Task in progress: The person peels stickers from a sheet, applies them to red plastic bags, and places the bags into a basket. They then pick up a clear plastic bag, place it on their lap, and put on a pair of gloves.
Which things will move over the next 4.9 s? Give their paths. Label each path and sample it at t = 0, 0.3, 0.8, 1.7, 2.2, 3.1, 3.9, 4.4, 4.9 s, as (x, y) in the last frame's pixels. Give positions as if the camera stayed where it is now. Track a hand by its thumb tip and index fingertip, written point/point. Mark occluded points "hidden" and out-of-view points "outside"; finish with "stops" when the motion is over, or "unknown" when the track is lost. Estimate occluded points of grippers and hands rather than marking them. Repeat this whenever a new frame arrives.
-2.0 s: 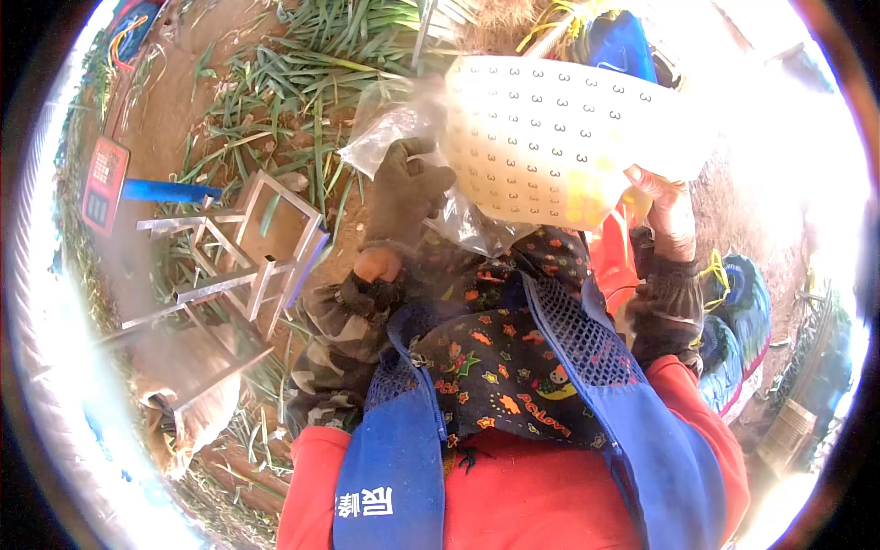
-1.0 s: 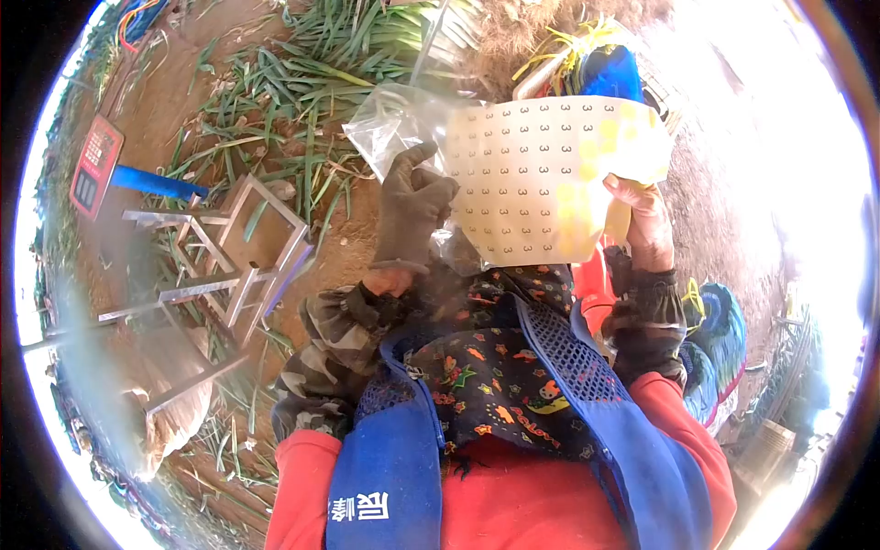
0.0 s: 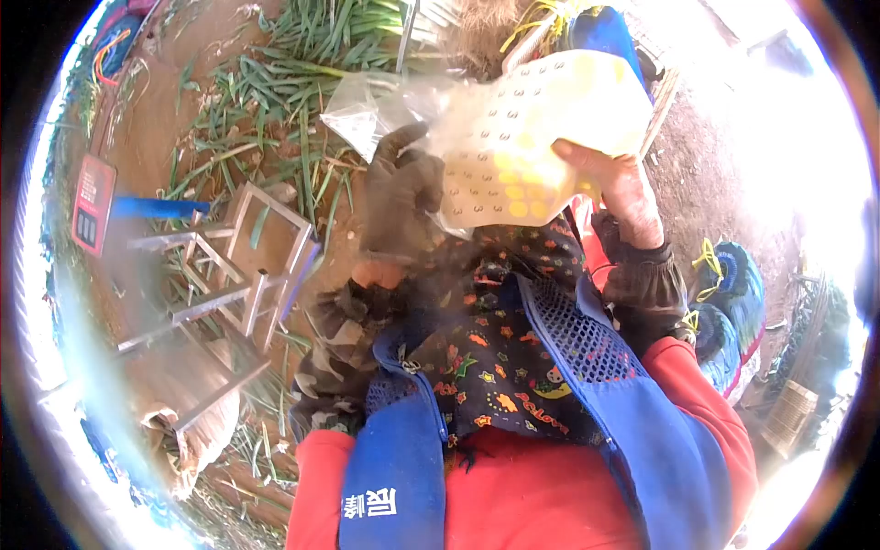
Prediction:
yellow numbered sticker sheet: (533, 140) (428, 220) (400, 252) (431, 241) (459, 246) (438, 253) (373, 73) (268, 117) (283, 135)
clear plastic bag: (385, 121) (443, 125) (411, 122) (413, 138) (423, 108) (444, 68) (349, 132) (299, 179) (316, 210)
left hand: (432, 164)/(423, 131) (427, 171)/(420, 133) (418, 185)/(409, 143) (378, 162)/(342, 115) (469, 202)/(483, 153) (393, 122)/(395, 108) (279, 82)/(276, 81) (219, 155)/(221, 154) (246, 191)/(239, 181)
right hand: (558, 147)/(558, 117) (497, 354)/(434, 246) (465, 127)/(469, 91) (448, 91)/(449, 86) (455, 105)/(449, 97) (422, 130)/(430, 110) (482, 123)/(491, 93) (375, 102)/(377, 110) (360, 107)/(371, 116)

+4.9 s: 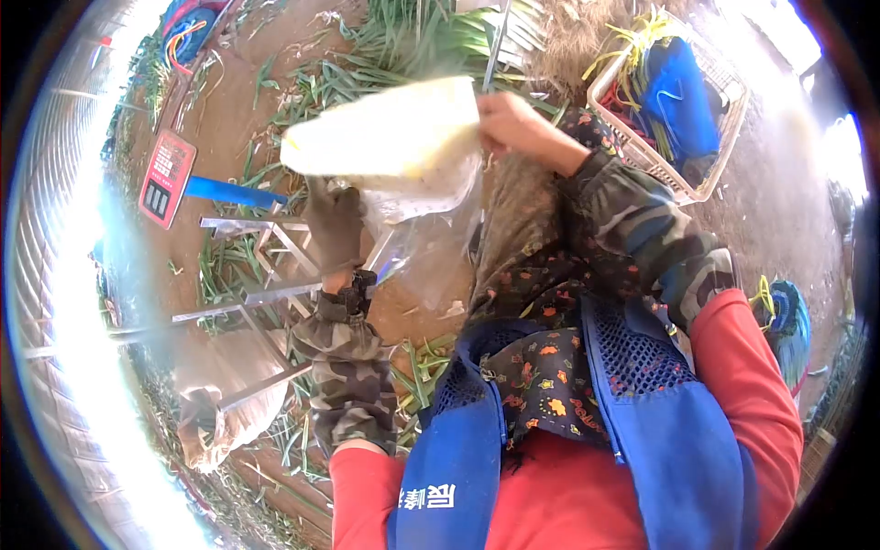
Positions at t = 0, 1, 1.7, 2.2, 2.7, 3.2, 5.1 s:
yellow numbered sticker sheet: (392, 137) (427, 170) (425, 183) (456, 175) (553, 122) (738, 73) hidden
clear plastic bag: (419, 213) (438, 190) (418, 182) (442, 175) (537, 134) (735, 72) hidden
left hand: (349, 186)/(341, 175) (383, 220)/(375, 207) (339, 216)/(319, 171) (364, 207)/(367, 163) (545, 60)/(560, 48) (612, 6)/outside unknown
right hand: (470, 121)/(477, 131) (482, 126)/(494, 137) (482, 117)/(487, 128) (488, 120)/(495, 77) (541, 124)/(546, 113) (773, 102)/(770, 101) unknown

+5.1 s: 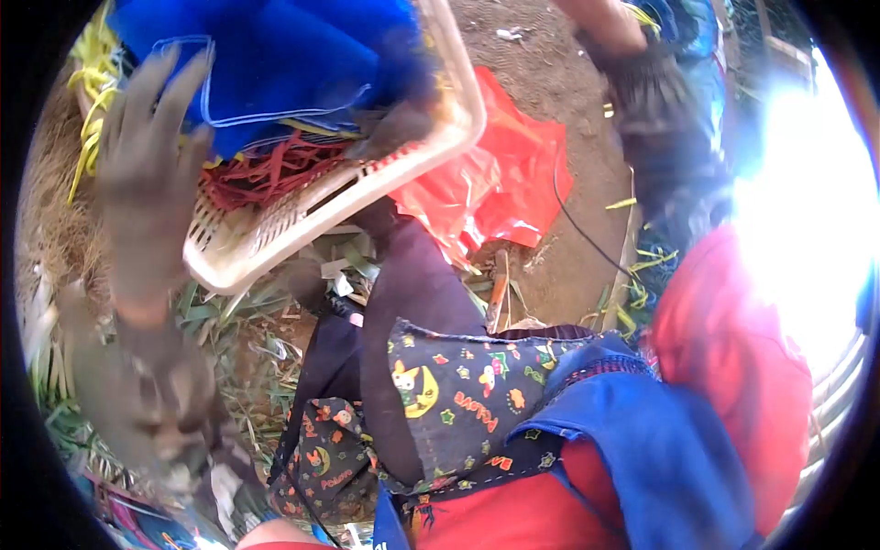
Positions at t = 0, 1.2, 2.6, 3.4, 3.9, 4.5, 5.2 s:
bunch of red plastic bags: (488, 179) (479, 183) (478, 184) (448, 258) (194, 227) (236, 184) (252, 196)

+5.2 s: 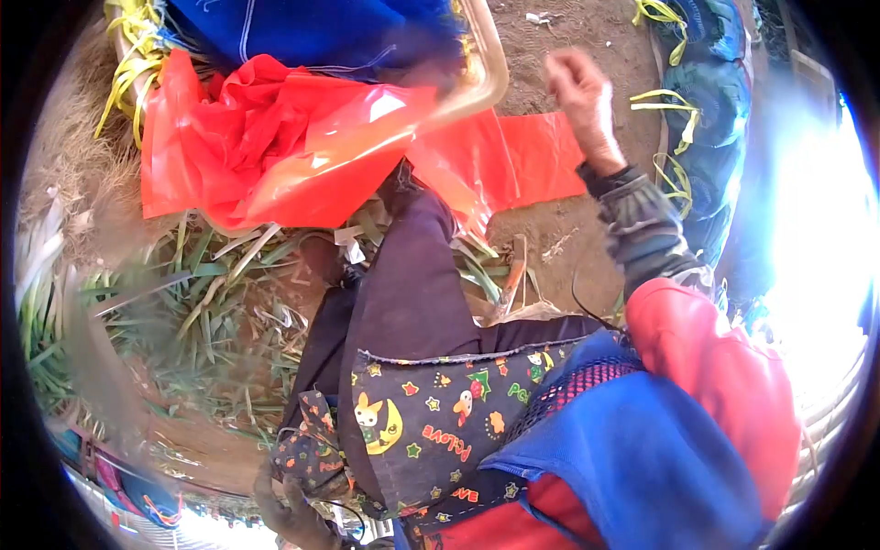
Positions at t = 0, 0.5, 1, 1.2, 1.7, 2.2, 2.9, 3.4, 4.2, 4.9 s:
flat red plastic bag: (502, 162) (500, 160) (586, 63) outside (258, 96) (277, 119) (251, 134) stops
gray-brown work glove: (429, 76) (429, 76) (429, 76) (429, 76) hidden hidden (399, 74) (452, 69) outside (422, 548)
left hand: (288, 475)/(269, 473) (285, 476)/(268, 465) (279, 484)/(258, 473) (280, 484)/(262, 469) (289, 479)/(271, 468) (286, 474)/(264, 459) (302, 484)/(274, 465) (347, 542)/(313, 533) outside/(366, 543) outside/(406, 536)
right hand: (537, 71)/(540, 68) (501, 142)/(513, 120) (633, 69)/(641, 69) outside (263, 158)/(235, 144) (236, 168)/(229, 159) (425, 75)/(426, 67) (517, 31)/(465, 14) (445, 527)/outside (438, 525)/(416, 529)

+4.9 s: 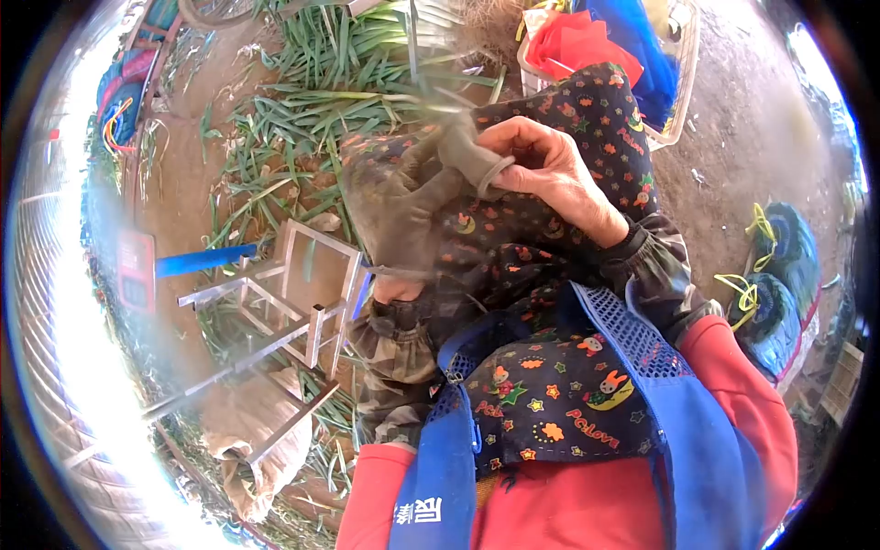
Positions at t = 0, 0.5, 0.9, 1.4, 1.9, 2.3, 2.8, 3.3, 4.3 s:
gray-brown work glove: (465, 151) (480, 156) (510, 140) (515, 132) (488, 147) (502, 186) (473, 130) (491, 108) (507, 129)
left hand: (448, 162)/(458, 144) (447, 179)/(430, 148) (428, 170)/(423, 161) (374, 149)/(366, 140) (493, 139)/(490, 147) (485, 135)/(482, 140) (484, 149)/(480, 162) (547, 164)/(531, 170) (437, 105)/(434, 97)
right hand: (495, 175)/(480, 149) (532, 118)/(519, 114) (569, 94)/(553, 84) (582, 80)/(569, 70) (490, 128)/(481, 105) (481, 135)/(483, 133) (490, 152)/(475, 149) (501, 124)/(482, 93) (489, 119)/(442, 108)

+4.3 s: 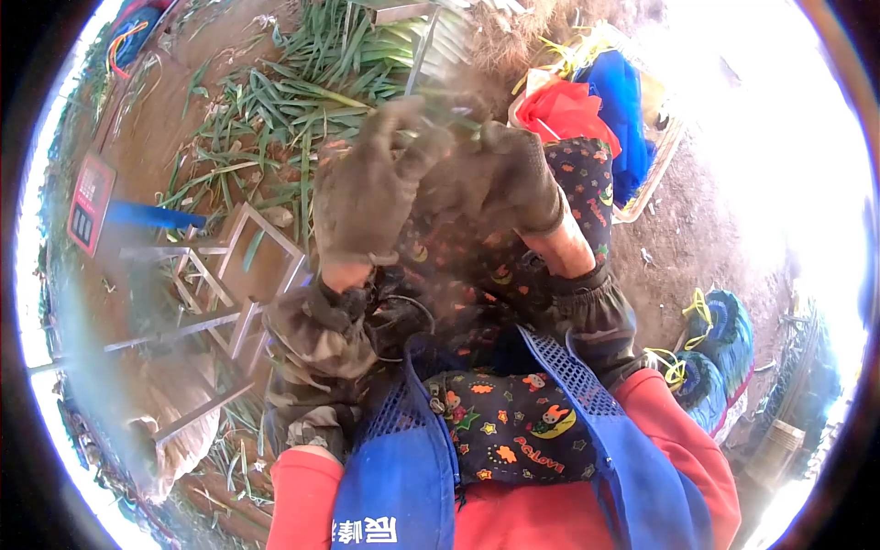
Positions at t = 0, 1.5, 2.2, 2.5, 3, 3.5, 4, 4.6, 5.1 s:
gray-brown work glove: (498, 176) (483, 195) (499, 156) (516, 163) (530, 176) (505, 199) (502, 189) (515, 165) (514, 172)
left hand: (442, 135)/(438, 127) (368, 125)/(377, 134) (498, 219)/(494, 191) (487, 249)/(488, 234) (534, 265)/(521, 259) (435, 161)/(429, 173) (423, 175)/(414, 176) (523, 234)/(493, 202) (521, 273)/(509, 269)
right hand: (487, 162)/(448, 140) (450, 175)/(421, 154) (512, 136)/(479, 126) (510, 155)/(499, 126) (507, 166)/(501, 140) (465, 181)/(447, 162) (466, 177)/(469, 148) (474, 162)/(474, 136) (513, 147)/(476, 117)

